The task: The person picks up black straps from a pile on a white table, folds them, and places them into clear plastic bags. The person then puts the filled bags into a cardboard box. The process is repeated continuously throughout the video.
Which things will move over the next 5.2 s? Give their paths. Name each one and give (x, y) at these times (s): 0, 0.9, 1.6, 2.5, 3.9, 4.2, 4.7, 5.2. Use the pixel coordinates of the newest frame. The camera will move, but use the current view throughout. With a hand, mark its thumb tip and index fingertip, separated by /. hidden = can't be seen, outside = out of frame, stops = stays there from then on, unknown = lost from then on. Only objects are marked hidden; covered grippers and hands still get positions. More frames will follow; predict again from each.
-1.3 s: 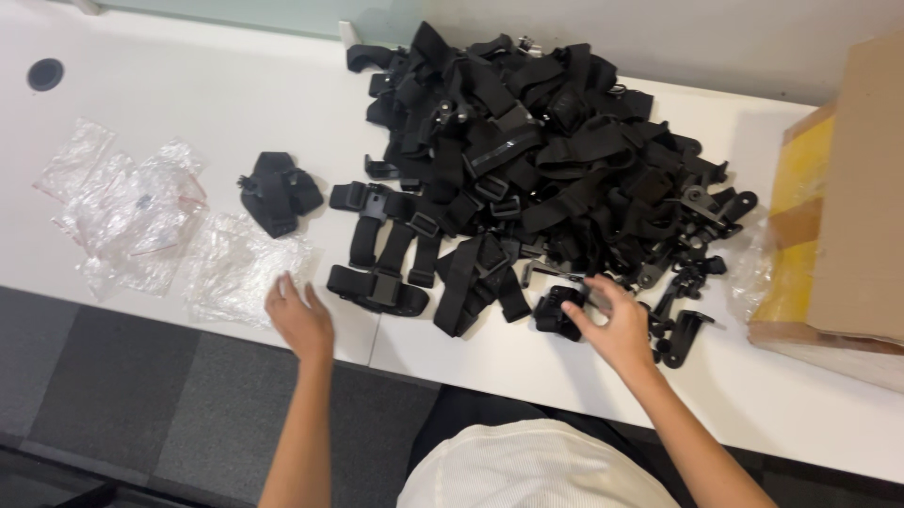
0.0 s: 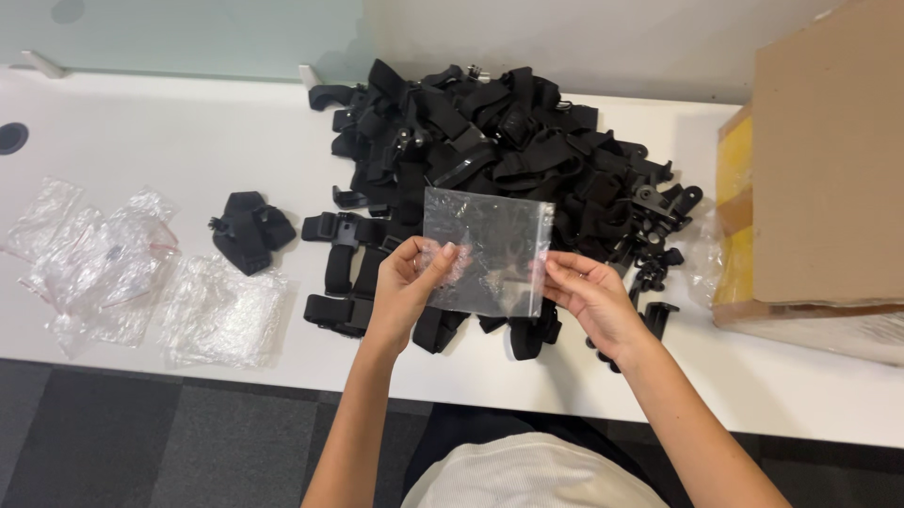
clear plastic zip bag: (486, 254) (531, 273) (483, 284) (486, 293) (488, 279) (497, 279) (511, 278) (540, 298)
folded black strap: (534, 332) (534, 332) (534, 332) (531, 320) (540, 303) (531, 300) (532, 301) (544, 301)
left hand: (449, 250)/(446, 255) (497, 286)/(512, 273) (462, 291)/(469, 256) (467, 297)/(472, 264) (509, 323)/(514, 279) (504, 311)/(506, 268) (520, 313)/(523, 260) (541, 331)/(531, 277)
right hand: (552, 265)/(539, 258) (564, 273)/(576, 265) (536, 374)/(518, 321) (541, 355)/(516, 311) (544, 311)/(544, 292) (533, 315)/(524, 295) (534, 325)/(536, 292) (546, 331)/(546, 281)

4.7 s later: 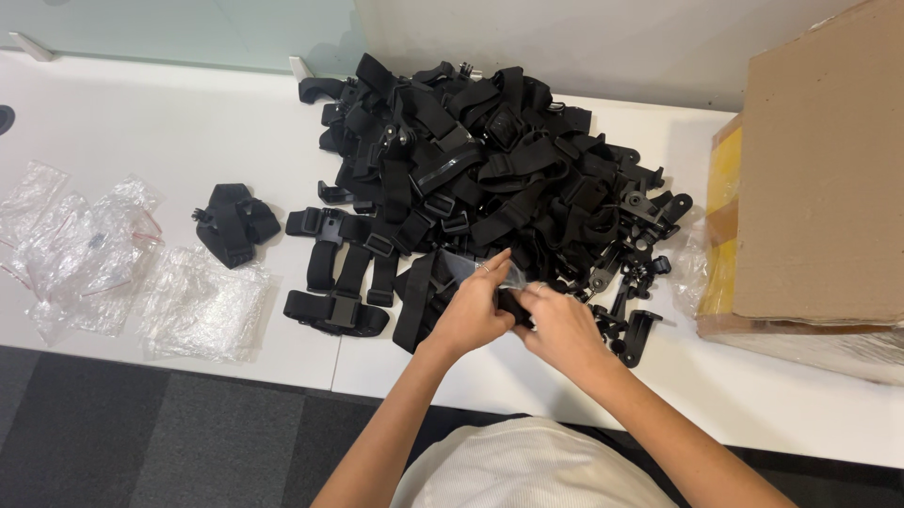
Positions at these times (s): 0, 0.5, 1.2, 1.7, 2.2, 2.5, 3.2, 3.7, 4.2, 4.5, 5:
clear plastic zip bag: (494, 279) (522, 300) (525, 311) stops
folded black strap: (511, 303) (522, 304) (526, 309) (528, 310) (527, 310) (525, 308) (522, 313) stops
left hand: (501, 315)/(507, 261) (521, 333)/(514, 279) (497, 319)/(493, 315) (495, 316)/(498, 309) (495, 312)/(488, 283) (493, 309)/(496, 292) (496, 303)/(493, 300) (502, 304)/(497, 299) (506, 308)/(500, 299) (510, 301)/(507, 301) (520, 310)/(514, 301)
right hand: (515, 327)/(519, 294) (526, 334)/(529, 283) (569, 317)/(562, 309) (572, 308)/(570, 290) (570, 307)/(575, 290) (562, 309)/(563, 300) (550, 308)/(552, 296) (548, 305)/(549, 299) (540, 307)/(544, 303) (537, 310)/(537, 299) (534, 309)/(537, 305)

